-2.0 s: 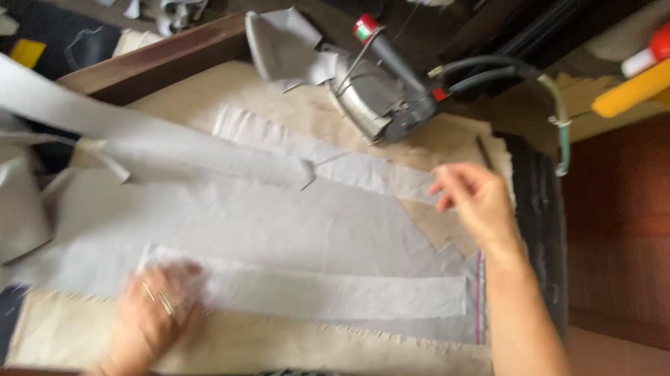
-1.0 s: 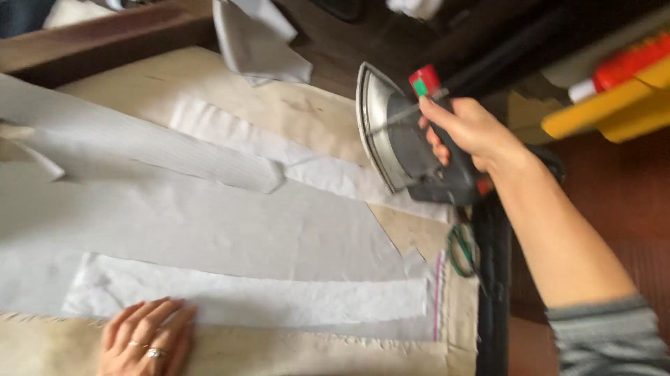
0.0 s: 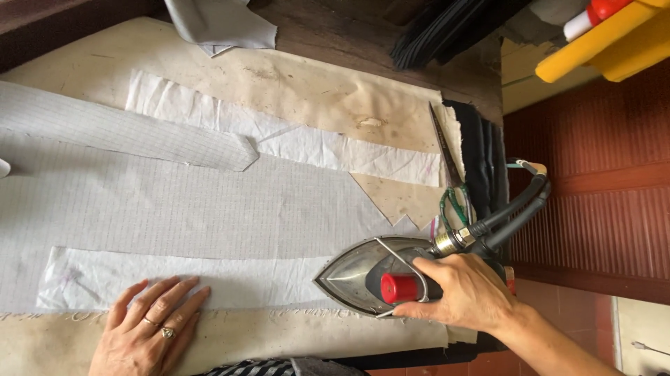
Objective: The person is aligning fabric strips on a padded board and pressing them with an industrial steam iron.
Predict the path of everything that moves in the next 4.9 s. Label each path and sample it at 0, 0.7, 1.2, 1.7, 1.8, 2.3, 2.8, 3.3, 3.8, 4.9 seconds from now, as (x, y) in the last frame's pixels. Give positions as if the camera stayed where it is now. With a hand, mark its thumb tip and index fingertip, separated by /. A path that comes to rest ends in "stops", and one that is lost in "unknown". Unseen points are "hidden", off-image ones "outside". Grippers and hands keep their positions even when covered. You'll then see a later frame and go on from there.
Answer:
steam iron with red knob: (389, 278) (395, 273) (391, 275) (381, 280) (378, 280) (358, 281) (336, 282) (313, 290) (277, 300) (166, 304)
left hand: (195, 315)/(204, 287) (195, 313)/(206, 283) (182, 317)/(192, 289) (61, 327)/(69, 295) (47, 328)/(56, 299) (30, 331)/(42, 300) (31, 334)/(38, 298) (33, 324)/(38, 291) (16, 316)/(26, 289) outside/(11, 263)
right hand: (394, 316)/(438, 288) (394, 305)/(436, 286) (393, 303)/(419, 269) (380, 300)/(405, 253) (376, 298)/(400, 260) (358, 297)/(387, 251) (337, 303)/(365, 253) (315, 306)/(347, 268) (278, 312)/(306, 295) (158, 317)/(206, 300)

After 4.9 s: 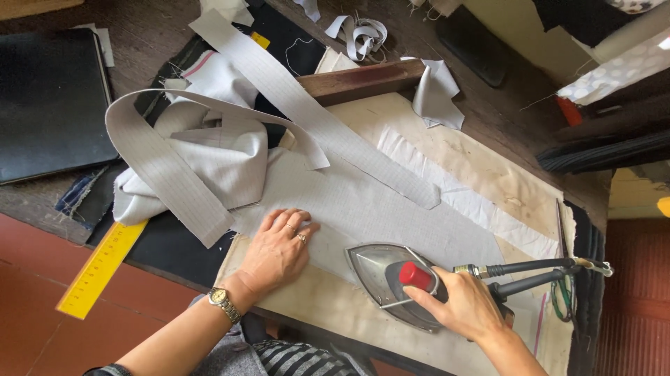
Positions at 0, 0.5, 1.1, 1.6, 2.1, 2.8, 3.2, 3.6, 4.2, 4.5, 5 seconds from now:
steam iron with red knob: (408, 284) (369, 261) (342, 246) (455, 298) (486, 318) (488, 325) (484, 328) (480, 325) (474, 326) stops
left hand: (304, 242)/(316, 224) (266, 238)/(278, 228) (203, 240)/(211, 222) (216, 252)/(226, 237) (152, 239)/(146, 242) (162, 214)/(151, 225) stops
right hand: (409, 290)/(425, 291) (367, 265)/(388, 272) (316, 238)/(360, 240) (426, 306)/(452, 286) (479, 343)/(499, 319) (499, 338)/(513, 333) (498, 339)/(509, 336) (492, 336)/(505, 335) (489, 336)/(502, 332) stops

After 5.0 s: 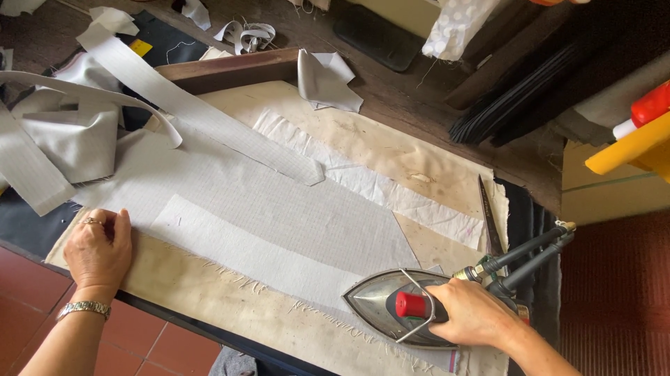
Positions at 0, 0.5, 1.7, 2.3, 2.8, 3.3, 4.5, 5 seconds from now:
steam iron with red knob: (408, 307) (407, 306) (410, 306) (410, 301) (408, 289) stops
wrinkled white interfacing strip: (365, 183) (365, 183) (365, 183) (365, 183) (365, 183) (365, 183) (365, 183) (341, 147)
long gray fabric strip with pointed end: (193, 111) (193, 111) (193, 111) (193, 111) (199, 109) (185, 71) outside outside
left hand: (122, 213)/(116, 227) (122, 213)/(115, 227) (157, 217)/(146, 216) (162, 213)/(147, 212) (182, 108)/(199, 93) (166, 63)/(175, 65) (156, 97)/(164, 95) (269, 128)/(260, 116)
right hand: (434, 324)/(444, 317) (435, 323)/(444, 316) (437, 323)/(446, 316) (440, 322)/(443, 309) (362, 266)/(367, 255) (399, 207)/(399, 210) (456, 173)/(459, 182) (420, 165)/(423, 170)

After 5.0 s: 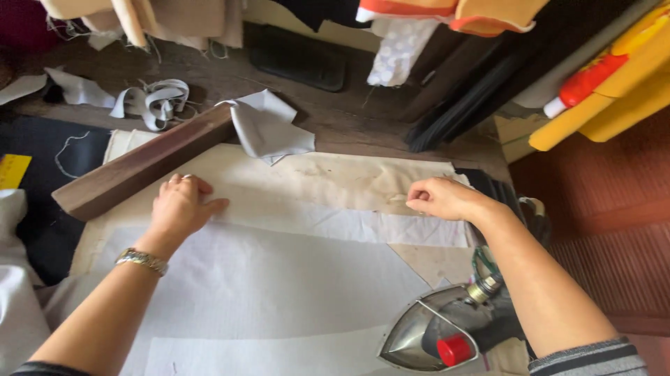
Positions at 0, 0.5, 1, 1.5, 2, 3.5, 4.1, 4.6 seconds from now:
wrinkled white interfacing strip: (330, 222) (321, 227) (329, 202) (277, 229) (249, 266) (266, 281) (264, 282) (270, 277)
large gray fabric piece: (183, 292) (183, 292) (183, 292) (183, 292) (183, 292) (183, 292) (183, 292) (79, 343)
left hand: (223, 206)/(207, 194) (280, 207)/(277, 194) (348, 278)/(364, 262) (192, 263)/(191, 270) (134, 250)/(127, 266) (102, 272)/(93, 292) (99, 288)/(87, 285) outside
right hand: (409, 208)/(411, 208) (279, 219)/(281, 188) (290, 117)/(298, 116) (378, 200)/(372, 196) (370, 251)/(359, 229) (392, 276)/(394, 282) (396, 272)/(403, 285) (391, 278)/(394, 285)

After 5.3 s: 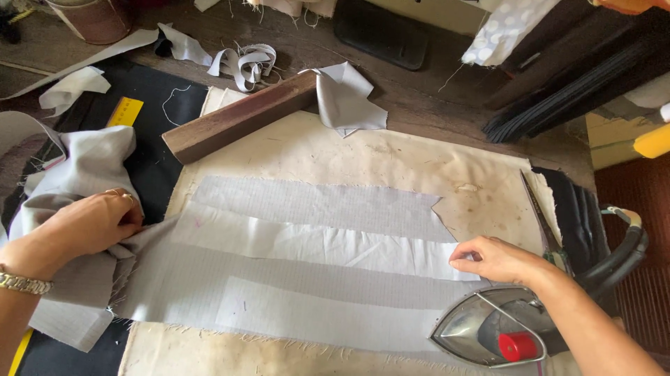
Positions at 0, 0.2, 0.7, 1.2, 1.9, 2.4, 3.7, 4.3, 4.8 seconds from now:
wrinkled white interfacing strip: (325, 244) (323, 244) (323, 245) (324, 243) (328, 243) (329, 242) (321, 241) (357, 260) (392, 214)
large gray fabric piece: (173, 266) (173, 265) (190, 262) (212, 254) stops
left hand: (131, 228)/(133, 229) (136, 221)/(130, 223) (162, 215)/(160, 213) (187, 228)/(166, 224) (184, 229)/(175, 237) (181, 228)/(172, 237) (179, 231)/(169, 235) (318, 251)/(319, 234) (350, 298)/(356, 291)
right hand: (453, 265)/(454, 272) (452, 264)/(453, 269) (453, 263)/(454, 268) (453, 261)/(479, 263) (464, 254)/(485, 276) (467, 249)/(492, 263) (452, 253)/(461, 253) (321, 247)/(316, 231) (448, 145)/(448, 131)

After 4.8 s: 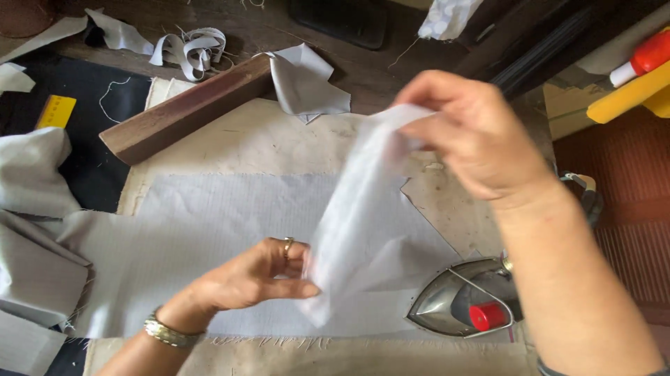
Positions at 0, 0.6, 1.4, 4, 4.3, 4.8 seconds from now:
wrinkled white interfacing strip: (351, 204) (304, 236) (295, 251) (237, 255) (251, 255) (253, 266)
left hand: (315, 295)/(322, 287) (209, 242)/(199, 224) (140, 289)/(145, 264) (54, 244)/(66, 251) (64, 247)/(84, 252) (63, 251)/(83, 258)
right hand: (401, 127)/(400, 112) (432, 212)/(424, 207) (429, 215)/(419, 190) (431, 245)/(423, 240) (430, 254)/(409, 244) (428, 241)/(406, 201)

